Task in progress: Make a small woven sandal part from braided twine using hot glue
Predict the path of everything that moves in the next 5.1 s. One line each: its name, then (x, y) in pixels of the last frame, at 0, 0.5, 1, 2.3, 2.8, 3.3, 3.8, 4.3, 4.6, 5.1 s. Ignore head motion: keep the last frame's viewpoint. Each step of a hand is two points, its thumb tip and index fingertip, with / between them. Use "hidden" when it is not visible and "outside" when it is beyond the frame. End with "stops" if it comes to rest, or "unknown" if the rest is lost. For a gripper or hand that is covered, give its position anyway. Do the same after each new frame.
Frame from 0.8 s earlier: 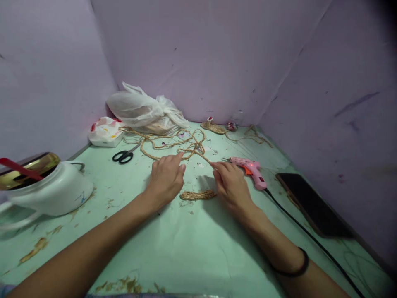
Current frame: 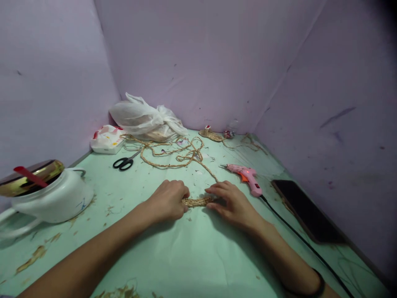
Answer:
woven twine sandal sole: (196, 202) (199, 189) (199, 201) (198, 202) (193, 200) (191, 198) stops
pink hot glue gun: (246, 175) (246, 175) (246, 175) (249, 172) (250, 181) (253, 196) stops
left hand: (184, 206)/(187, 202) (185, 188)/(190, 181) (187, 205)/(193, 202) (180, 201)/(183, 201) (183, 206)/(185, 207) (189, 201)/(183, 202) (193, 201)/(184, 202) (193, 201)/(184, 202) (191, 201)/(183, 202) (188, 200)/(181, 201)
right hand: (208, 202)/(206, 193) (210, 198)/(206, 191) (209, 210)/(205, 197) (248, 182)/(248, 181) (251, 199)/(244, 191) (261, 212)/(249, 204) (258, 214)/(256, 212) stops

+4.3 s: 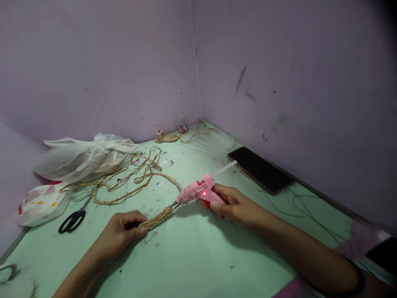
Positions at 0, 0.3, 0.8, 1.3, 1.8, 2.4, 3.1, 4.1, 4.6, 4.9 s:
pink hot glue gun: (201, 192) (201, 193) (202, 193) (201, 192) (200, 192) (200, 193) (199, 194) (194, 199) stops
left hand: (152, 228)/(147, 231) (150, 228)/(147, 231) (149, 228)/(147, 231) (147, 221)/(149, 225) (145, 223)/(149, 226) (143, 225)/(150, 227) (145, 227)/(152, 230) (148, 230)/(154, 234) stops
right hand: (210, 208)/(207, 206) (208, 208)/(207, 206) (209, 210)/(208, 206) (208, 207)/(209, 206) (207, 208)/(208, 207) (205, 208)/(205, 208) (204, 209)/(209, 211) (198, 213)/(201, 214) (198, 214)/(196, 210) (197, 216)/(196, 213)

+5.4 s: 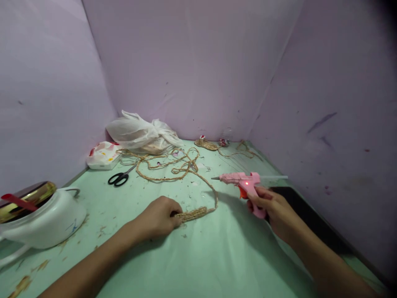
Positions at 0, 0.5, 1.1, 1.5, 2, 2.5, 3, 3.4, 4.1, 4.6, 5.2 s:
long braided twine cord: (188, 171) (188, 171) (191, 172) (190, 174) (188, 173) (188, 173) (187, 171) (187, 172) (188, 174) (188, 178) (190, 180)
left hand: (177, 221)/(181, 223) (174, 215)/(179, 215) (176, 206)/(187, 199) (187, 219)/(191, 226) (189, 219)/(193, 227) (189, 219)/(194, 226) (190, 219)/(193, 227) (190, 219)/(195, 226) (184, 215)/(182, 220) stops
right hand: (244, 196)/(248, 203) (216, 208)/(210, 201) (211, 215)/(207, 219) (208, 219)/(204, 224) (207, 220)/(206, 219) (208, 215)/(206, 219) (203, 209)/(201, 214) (200, 212)/(200, 217) (197, 223)/(195, 224) (202, 223)/(202, 221) (196, 216)/(197, 217)

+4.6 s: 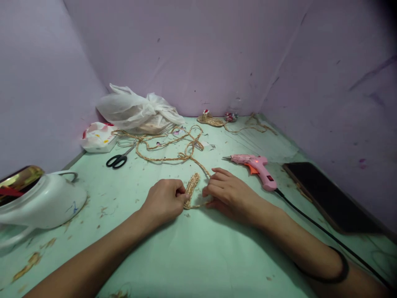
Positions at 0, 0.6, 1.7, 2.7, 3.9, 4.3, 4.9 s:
left hand: (187, 195)/(184, 199) (186, 196)/(184, 200) (180, 201)/(181, 201) (188, 198)/(183, 200) stops
right hand: (205, 203)/(205, 200) (199, 196)/(200, 197) (198, 196)/(199, 197) (199, 195)/(201, 191) (200, 198)/(192, 197) (198, 196)/(193, 198) (197, 195)/(195, 199)

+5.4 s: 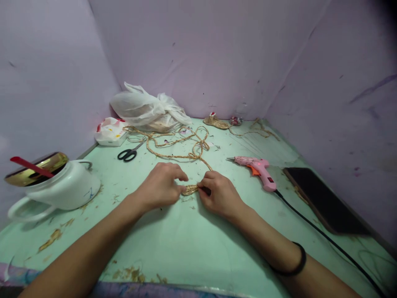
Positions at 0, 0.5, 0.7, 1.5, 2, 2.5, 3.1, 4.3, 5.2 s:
woven twine sandal sole: (192, 190) (196, 189) (198, 187) (205, 188) (204, 188) (200, 189) (204, 188) (194, 167) (190, 163)
left hand: (183, 185)/(186, 182) (187, 191)/(189, 190) (195, 190)/(196, 189) (195, 189)/(195, 195) (194, 190)/(194, 196) (195, 190)/(195, 196) (194, 189)/(194, 195) (181, 170)/(187, 165) (187, 169)/(189, 168)
right hand: (201, 190)/(197, 192) (204, 192)/(199, 184) (205, 191)/(199, 184) (213, 191)/(210, 187) (216, 190)/(212, 194) (206, 192)/(201, 193) (210, 190)/(205, 184) (217, 169)/(203, 157) (268, 150)/(263, 165)

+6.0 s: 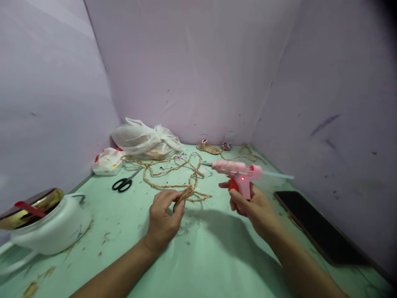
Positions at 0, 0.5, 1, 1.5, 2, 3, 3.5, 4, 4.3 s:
woven twine sandal sole: (184, 196) (177, 189) stops
pink hot glue gun: (238, 174) (220, 190) (220, 195) (221, 197) (222, 196) (227, 193) (225, 194) (224, 196) (227, 194)
left hand: (182, 201)/(183, 197) (176, 195)/(177, 193) stops
right hand: (230, 188)/(225, 185) (218, 202)/(212, 206) (216, 210)/(215, 213) (215, 212)/(217, 213) (217, 211)/(221, 214) (218, 208)/(223, 210) (218, 207)/(223, 211) (218, 209)/(220, 210) (218, 207)/(226, 211)

